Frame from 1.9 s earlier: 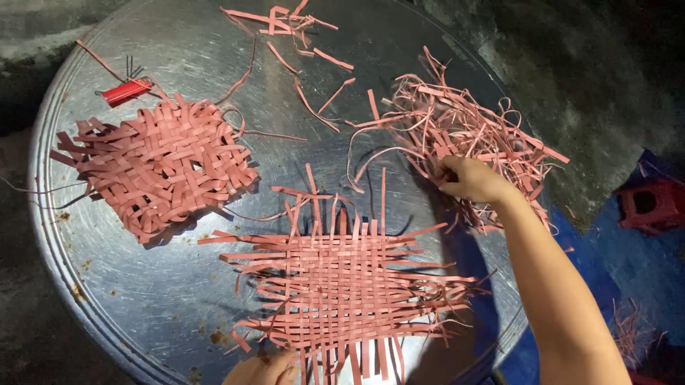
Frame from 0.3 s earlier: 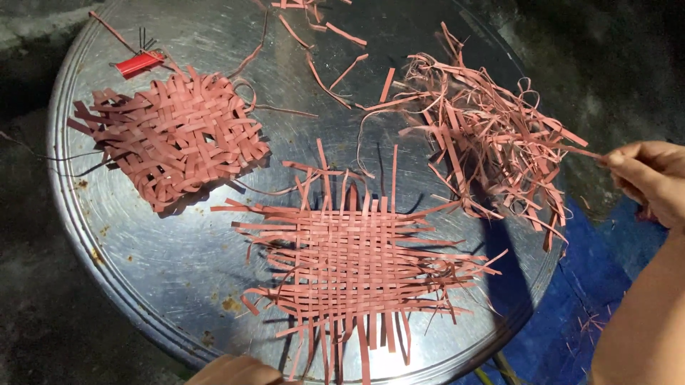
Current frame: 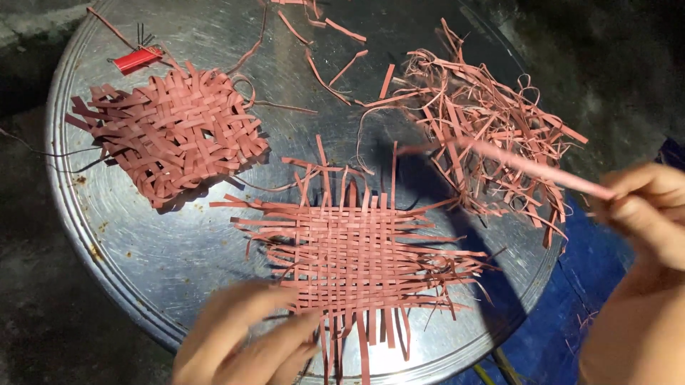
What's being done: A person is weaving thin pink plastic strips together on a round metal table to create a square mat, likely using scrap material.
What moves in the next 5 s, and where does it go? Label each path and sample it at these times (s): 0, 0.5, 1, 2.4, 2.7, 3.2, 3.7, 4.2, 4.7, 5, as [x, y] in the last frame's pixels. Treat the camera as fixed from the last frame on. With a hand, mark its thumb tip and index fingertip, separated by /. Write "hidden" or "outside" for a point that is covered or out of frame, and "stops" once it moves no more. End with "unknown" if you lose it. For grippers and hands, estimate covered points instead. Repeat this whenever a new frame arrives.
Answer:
long pink plastic strip: [514, 161] [444, 250] [438, 240] hidden hidden [443, 163] [368, 155] [393, 114] [376, 166] [372, 203]
left hand: [317, 335]/[319, 316] [404, 260]/[410, 236] [416, 234]/[411, 226] [351, 325]/[346, 230] [352, 323]/[347, 230] [370, 287]/[381, 252] [383, 268]/[376, 229] stops
right hand: [616, 208]/[607, 197] [509, 258]/[496, 252] [479, 229]/[471, 219] [419, 298]/[414, 273] [419, 296]/[417, 277] [470, 204]/[463, 216] [414, 175]/[406, 176] [414, 155]/[405, 156] [393, 178]/[386, 176] [395, 200]/[388, 193]

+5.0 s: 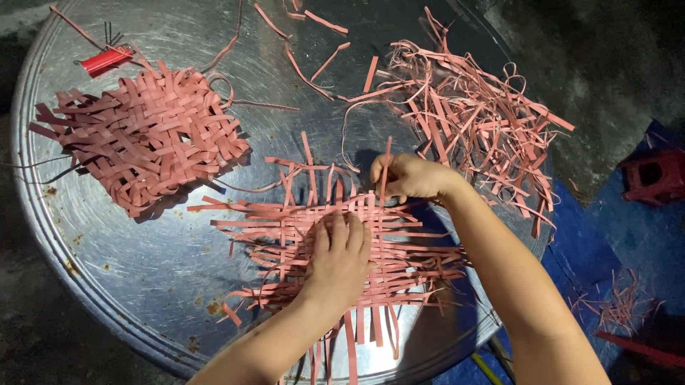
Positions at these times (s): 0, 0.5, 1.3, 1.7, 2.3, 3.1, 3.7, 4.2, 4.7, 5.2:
long pink plastic strip: [359, 199] [366, 207] [367, 207] [366, 207] [348, 194] [376, 150] [377, 146] hidden hidden hidden
pink grid-woven mat with long loose ends: [331, 257] [331, 256] [331, 257] [330, 256] [331, 257] [340, 259] stops
left hand: [374, 265]/[364, 227] [375, 268]/[364, 228] [377, 266]/[364, 227] [377, 264]/[365, 226] [377, 264]/[364, 227] [352, 214]/[354, 197] [360, 219]/[360, 208] [354, 222]/[364, 209] [347, 223]/[344, 196] [339, 221]/[340, 210]
right hand: [381, 195]/[374, 188] [400, 204]/[394, 195] [388, 204]/[388, 205] [390, 203]/[390, 206] [366, 210]/[364, 203] [370, 207]/[370, 200] [370, 204]/[368, 201] [367, 204]/[366, 207] [368, 207]/[369, 208] [356, 204]/[351, 195]

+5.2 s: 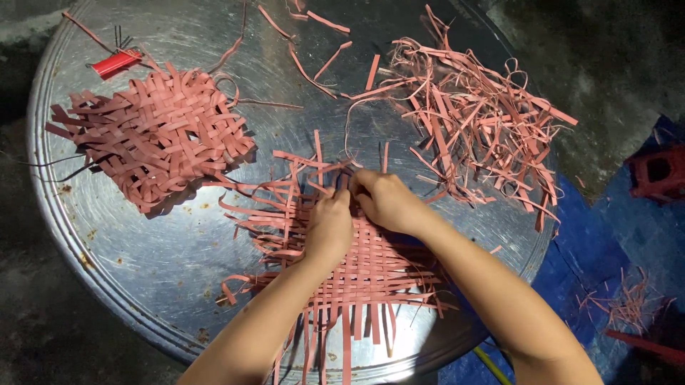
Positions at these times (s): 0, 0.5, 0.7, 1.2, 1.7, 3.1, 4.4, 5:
long pink plastic strip: hidden [366, 160] [363, 145] [380, 158] [380, 155] hidden hidden [321, 154]
left hand: [343, 217]/[344, 206] [338, 216]/[351, 219] [338, 205]/[342, 197] [334, 189]/[335, 192] [344, 189]/[329, 183] [332, 189]/[330, 186] [321, 202]/[320, 182] [314, 198]/[318, 192]
right hand: [359, 200]/[355, 191] [352, 202]/[354, 201] [352, 202]/[354, 199] [354, 202]/[351, 196] [354, 202]/[353, 195] [350, 201]/[349, 200] [334, 196]/[331, 190] [330, 197]/[329, 192]

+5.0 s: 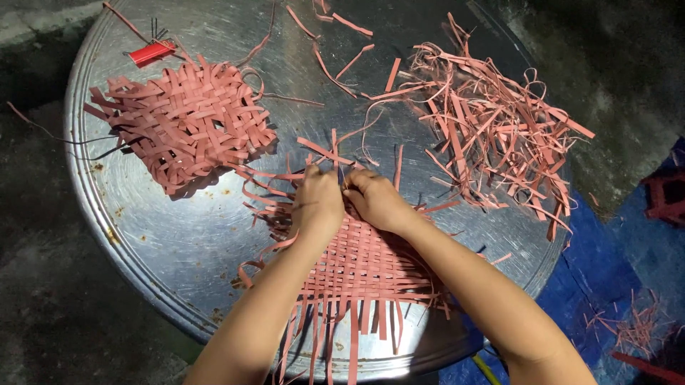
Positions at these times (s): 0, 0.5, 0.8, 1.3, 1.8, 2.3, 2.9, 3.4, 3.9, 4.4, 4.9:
left hand: [331, 192]/[335, 186] [340, 189]/[325, 179] [338, 179]/[325, 176] [344, 180]/[336, 181] [355, 193]/[341, 195] [338, 197]/[347, 186] [328, 190]/[328, 184] [323, 195]/[325, 194] [353, 223]/[347, 198] [359, 224]/[347, 196] [361, 222]/[347, 194]
right hand: [346, 192]/[345, 187] [350, 191]/[348, 187] [348, 192]/[347, 189] [349, 190]/[349, 188] [352, 196]/[349, 190] [346, 194]/[341, 188] [345, 192]/[345, 189] [349, 189]/[343, 190] [378, 212]/[381, 203] [370, 219]/[371, 196] [368, 222]/[367, 193]

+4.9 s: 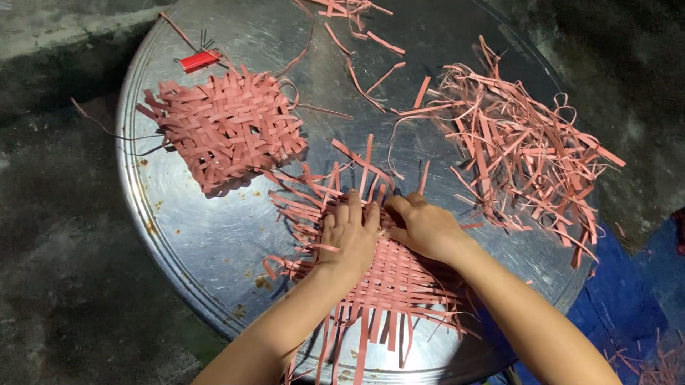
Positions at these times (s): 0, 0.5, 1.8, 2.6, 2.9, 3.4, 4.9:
left hand: [384, 232]/[372, 205] [383, 231]/[370, 203] [381, 231]/[370, 207] [381, 230]/[369, 208] [380, 231]/[370, 208] [383, 241]/[375, 217] [333, 231]/[333, 209]
right hand: [391, 233]/[392, 205] [389, 235]/[389, 204] [387, 235]/[387, 206] [387, 235]/[388, 206] [386, 235]/[388, 207] [387, 233]/[385, 207] [346, 198]/[348, 194]

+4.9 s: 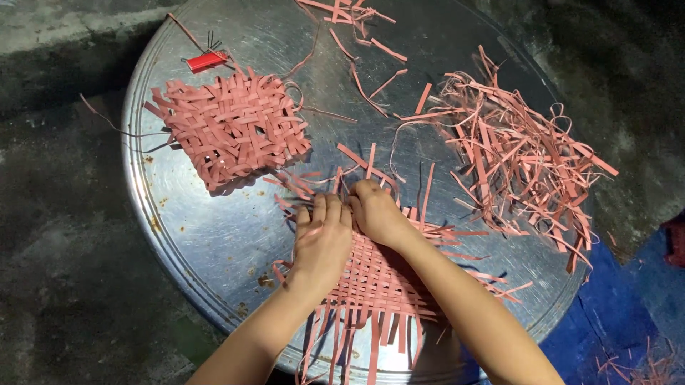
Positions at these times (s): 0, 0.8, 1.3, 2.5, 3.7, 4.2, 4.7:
left hand: [338, 231]/[338, 209] [345, 201]/[335, 200] [339, 192]/[331, 186] [350, 195]/[339, 177] [360, 195]/[350, 177] [361, 240]/[359, 213] [364, 233]/[344, 211]

